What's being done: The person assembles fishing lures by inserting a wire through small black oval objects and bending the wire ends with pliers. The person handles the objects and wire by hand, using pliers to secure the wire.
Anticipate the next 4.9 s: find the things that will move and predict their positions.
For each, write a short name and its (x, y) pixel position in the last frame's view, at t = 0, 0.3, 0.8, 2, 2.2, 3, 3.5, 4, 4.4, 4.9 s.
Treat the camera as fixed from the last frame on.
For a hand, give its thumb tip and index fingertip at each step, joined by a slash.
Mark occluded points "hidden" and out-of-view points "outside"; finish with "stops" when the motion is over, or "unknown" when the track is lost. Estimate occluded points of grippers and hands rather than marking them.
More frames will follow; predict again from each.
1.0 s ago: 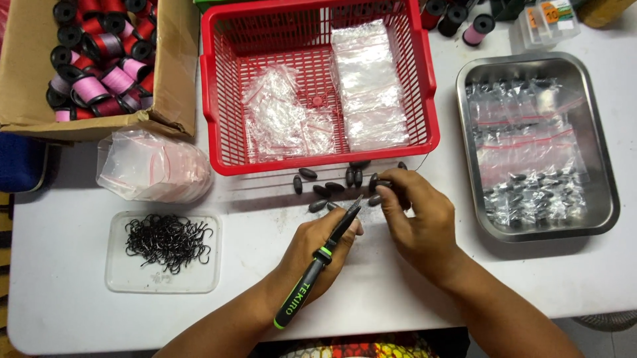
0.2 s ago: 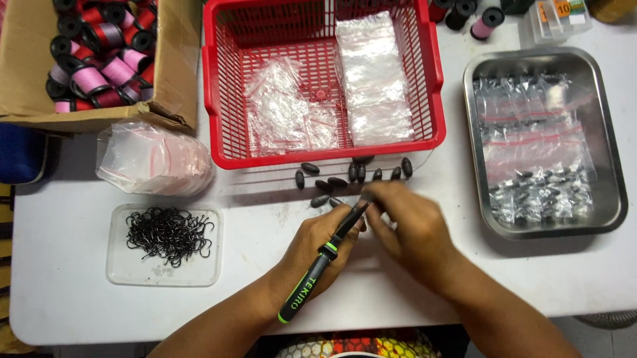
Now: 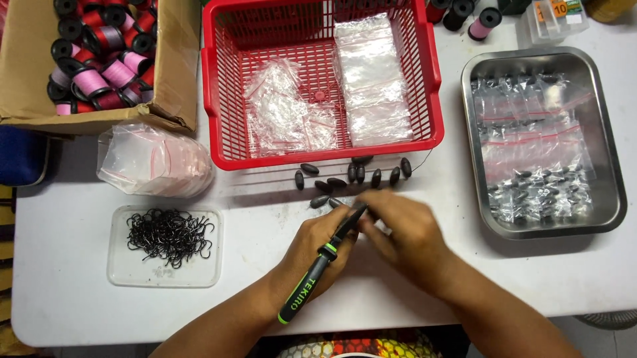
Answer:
right hand: (364, 211)/(362, 197) (376, 196)/(376, 183) (365, 212)/(358, 197) (365, 217)/(359, 205) (370, 211)/(363, 199) (369, 217)/(359, 203) (368, 218)/(359, 205) (371, 208)/(364, 199) (368, 212)/(361, 199) (363, 213)/(351, 200)

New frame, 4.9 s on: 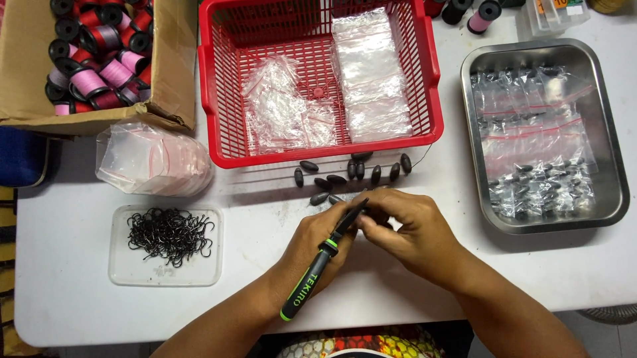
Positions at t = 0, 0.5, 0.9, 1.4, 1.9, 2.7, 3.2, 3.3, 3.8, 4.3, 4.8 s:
black oval sinker: hidden hidden hidden (385, 178) (370, 183) hidden hidden hidden hidden hidden hidden
left hand: (358, 216)/(357, 228) (356, 228)/(363, 222) (363, 225)/(359, 230) (350, 211)/(361, 190) (358, 224)/(364, 177) (357, 222)/(361, 226) (358, 223)/(363, 223) (362, 223)/(363, 225) (351, 224)/(358, 228) (355, 224)/(360, 226) (360, 221)/(362, 225)
right hand: (362, 209)/(350, 196) (367, 214)/(357, 201) (371, 205)/(364, 191) (392, 174)/(382, 166) (377, 180)/(366, 171) (364, 203)/(356, 187) (368, 213)/(358, 197) (372, 203)/(364, 189) (361, 214)/(351, 203) (367, 209)/(358, 194) (365, 212)/(357, 201)

